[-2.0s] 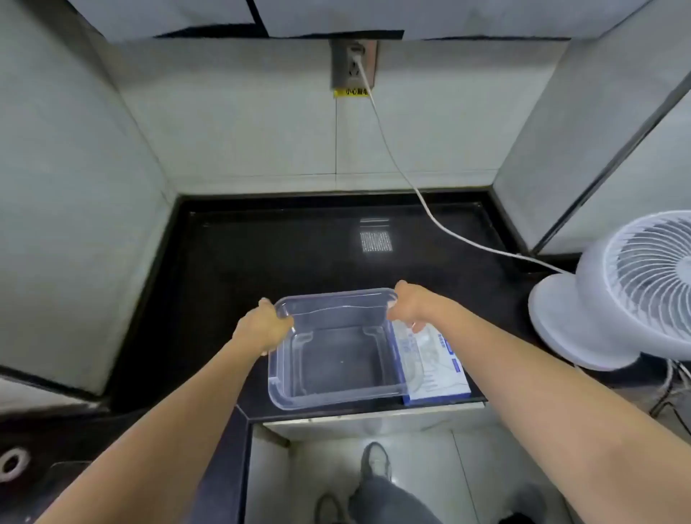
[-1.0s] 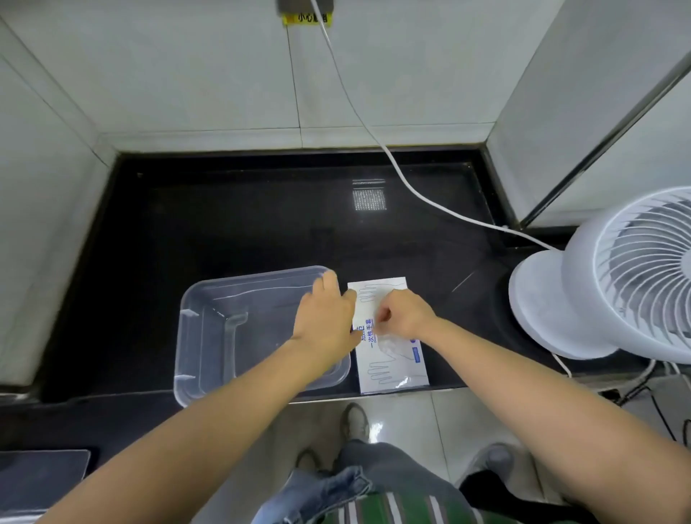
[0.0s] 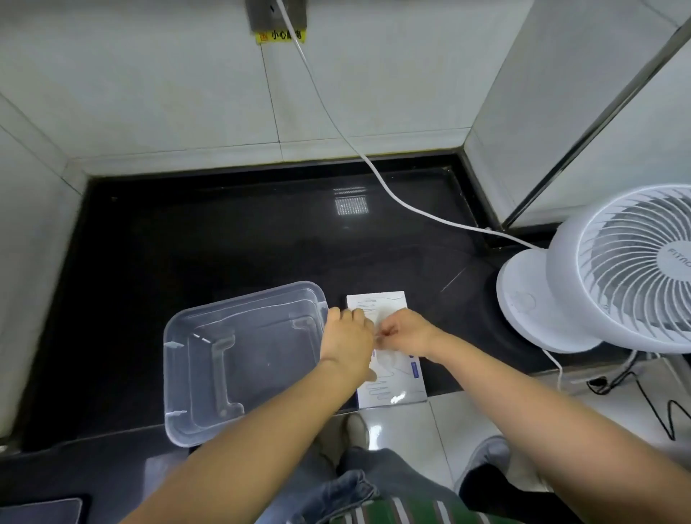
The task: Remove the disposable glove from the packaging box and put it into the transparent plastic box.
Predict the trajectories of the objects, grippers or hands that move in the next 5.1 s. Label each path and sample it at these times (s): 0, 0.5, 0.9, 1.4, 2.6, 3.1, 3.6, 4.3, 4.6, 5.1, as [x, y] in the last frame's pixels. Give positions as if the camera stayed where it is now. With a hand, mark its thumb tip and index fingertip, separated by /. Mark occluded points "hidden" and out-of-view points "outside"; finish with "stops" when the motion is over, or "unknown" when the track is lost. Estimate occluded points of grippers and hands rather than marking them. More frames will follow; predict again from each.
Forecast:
transparent plastic box: [246, 362] [246, 362] [246, 362] [246, 362] [246, 362] [246, 362] [258, 356] [264, 369] stops
clear disposable glove: hidden hidden hidden [388, 352] [394, 382] [429, 301] [324, 337] [256, 381] [249, 388] [274, 368]
left hand: [377, 365]/[360, 316] [381, 374]/[367, 325] [368, 344]/[367, 320] [375, 389]/[368, 335] [398, 394]/[358, 349] [401, 392]/[354, 347] [329, 420]/[302, 396] [208, 341]/[220, 350] [242, 336]/[242, 357] [234, 353]/[231, 334]
right hand: [375, 343]/[384, 349] [383, 338]/[386, 340] [387, 346]/[381, 342] [393, 364]/[403, 369] [381, 368]/[403, 380] [422, 282]/[404, 287] [325, 302]/[304, 307] [276, 343]/[282, 336] [263, 346]/[272, 336] [283, 372]/[266, 354]

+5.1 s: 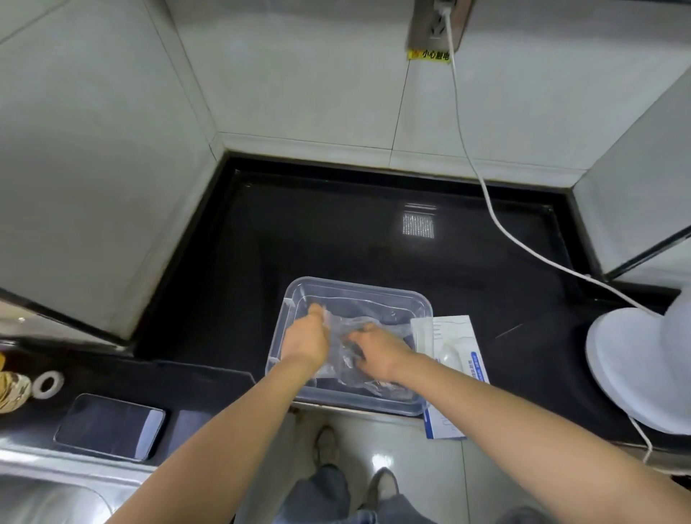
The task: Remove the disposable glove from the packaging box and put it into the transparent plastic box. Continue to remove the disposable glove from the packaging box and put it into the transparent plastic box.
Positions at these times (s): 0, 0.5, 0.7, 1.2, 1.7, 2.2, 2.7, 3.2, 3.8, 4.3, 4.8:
clear disposable glove: hidden hidden hidden hidden hidden [462, 369] [465, 354] [475, 346] [475, 325] [373, 334] [346, 339]
left hand: [317, 325]/[316, 308] [323, 367]/[330, 332] [316, 374]/[326, 325] [338, 332]/[331, 318] [472, 416]/[462, 375] [458, 407]/[433, 354] [459, 406]/[433, 353] [459, 406]/[434, 354] [437, 331]/[424, 322] [347, 333]/[348, 339] [324, 309]/[325, 318]
right hand: [356, 357]/[342, 336] [344, 362]/[335, 341] [360, 359]/[363, 345] [372, 321]/[362, 323] [457, 382]/[458, 387] [465, 386]/[466, 386] [473, 361]/[477, 358] [473, 350]/[476, 353] [492, 351]/[458, 323] [387, 308]/[386, 307] [364, 342]/[359, 332]

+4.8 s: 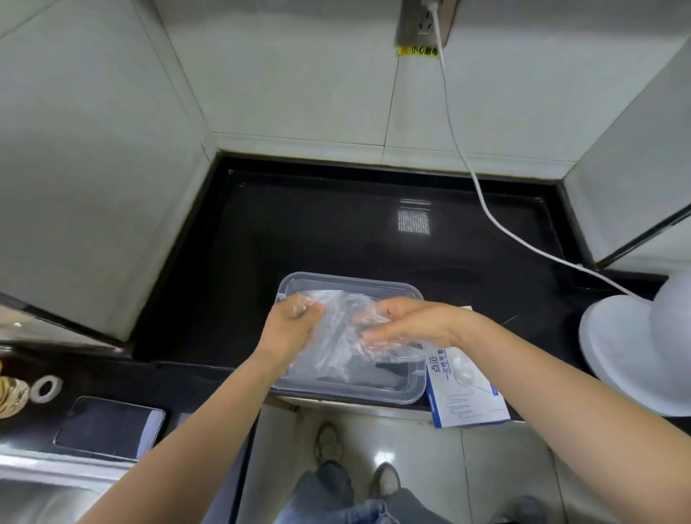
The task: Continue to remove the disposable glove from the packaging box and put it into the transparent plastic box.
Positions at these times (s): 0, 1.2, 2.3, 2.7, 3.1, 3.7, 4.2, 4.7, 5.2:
clear disposable glove: [343, 333] [342, 348] [344, 351] [344, 351] [344, 351] [344, 351] [344, 351] [344, 351] hidden
clear disposable glove: hidden hidden hidden [452, 356] [458, 363] [471, 316] [449, 310] [369, 310] [344, 319]
left hand: [320, 304]/[321, 313] [319, 366]/[320, 328] [473, 371]/[469, 360] [454, 410]/[438, 354] [467, 409]/[444, 350] [457, 406]/[441, 355] [453, 288]/[442, 306] [367, 308]/[366, 298] [320, 269]/[326, 279]
right hand: [361, 335]/[356, 326] [335, 341]/[332, 333] [468, 373]/[460, 379] [463, 382]/[461, 392] [468, 374]/[474, 384] [490, 319]/[491, 319] [447, 320]/[440, 262] [383, 305]/[388, 268] [377, 321]/[376, 307]

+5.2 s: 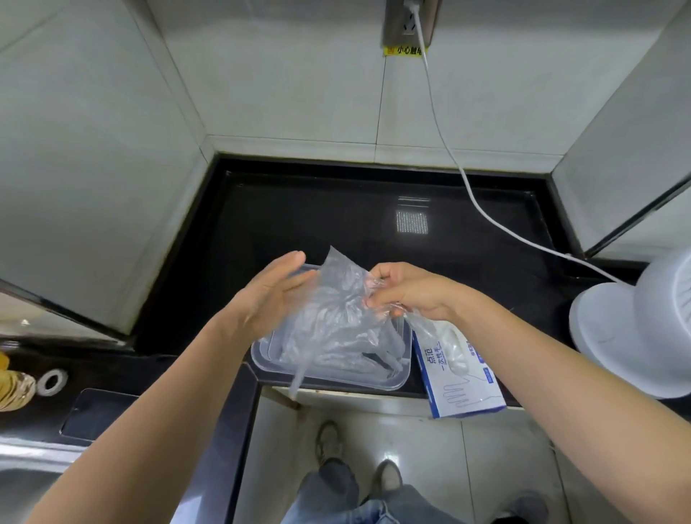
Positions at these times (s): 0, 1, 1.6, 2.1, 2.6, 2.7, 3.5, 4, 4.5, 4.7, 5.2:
clear disposable glove: [337, 308] [336, 331] [338, 334] [326, 333] stops
clear disposable glove: hidden hidden hidden hidden hidden hidden [455, 349] [456, 351] [469, 337] [469, 338] [491, 318]
left hand: [311, 257]/[319, 270] [312, 319]/[300, 299] [317, 346]/[316, 306] [382, 298]/[385, 296] [456, 385]/[444, 342] [460, 385]/[445, 338] [463, 386]/[443, 335] [462, 383]/[447, 334] [465, 378]/[446, 326] [465, 380]/[446, 329] [458, 331]/[458, 319]
right hand: [368, 307]/[367, 293] [355, 348]/[338, 314] [355, 344]/[355, 313] [441, 309]/[432, 314] [463, 353]/[456, 353] [462, 351]/[456, 350] [453, 352]/[457, 355] [456, 350]/[460, 351] [475, 319]/[481, 328] [470, 325]/[470, 337] [513, 310]/[501, 297]

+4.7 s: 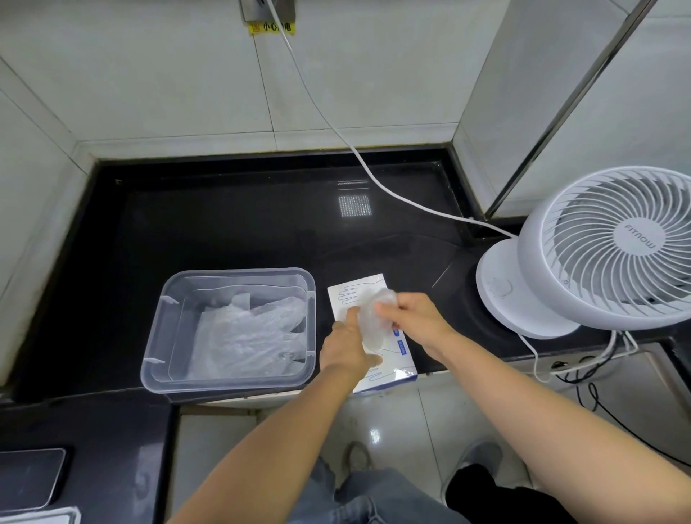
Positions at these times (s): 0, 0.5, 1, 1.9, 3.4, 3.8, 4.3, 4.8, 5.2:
clear disposable glove: [376, 317] [390, 294] [284, 325] [253, 335] [247, 341] stops
clear disposable glove: hidden hidden hidden hidden [373, 321] [377, 319] [378, 274] [357, 318] [314, 341]
left hand: [380, 357]/[359, 311] [363, 312]/[364, 300] [273, 284]/[274, 302] [223, 318]/[234, 292] [374, 356]/[357, 317] [382, 362]/[357, 310] [380, 356]/[359, 314] [305, 238]/[339, 291] [240, 277]/[250, 286]
right hand: [375, 303]/[378, 315] [410, 282]/[398, 271] [298, 309]/[297, 293] [266, 363]/[245, 319] [382, 337]/[391, 341] [377, 300]/[387, 316] [410, 272]/[413, 281] [374, 300]/[367, 282] [315, 320]/[302, 287]

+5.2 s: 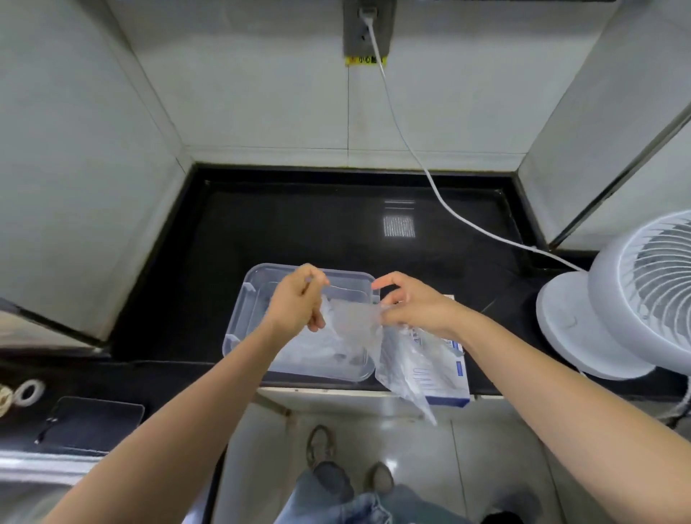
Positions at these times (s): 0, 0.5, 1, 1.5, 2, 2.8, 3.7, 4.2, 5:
clear disposable glove: [380, 340] [329, 322] [308, 328] [312, 331] [317, 334] [311, 331] stops
clear disposable glove: hidden hidden hidden hidden hidden hidden hidden [431, 337] [443, 292]
left hand: [320, 272]/[325, 282] [304, 297]/[304, 298] [276, 301]/[278, 290] [295, 349]/[294, 317] [289, 361]/[295, 306] [422, 335]/[423, 317] [431, 368]/[414, 317] [429, 368]/[416, 318] [424, 359]/[413, 345]
right hand: [382, 321]/[371, 289] [346, 313]/[335, 281] [313, 328]/[301, 309] [328, 366]/[317, 313] [329, 352]/[343, 317] [427, 344]/[425, 341] [438, 339]/[429, 346] [431, 340]/[443, 350] [461, 303]/[447, 288]

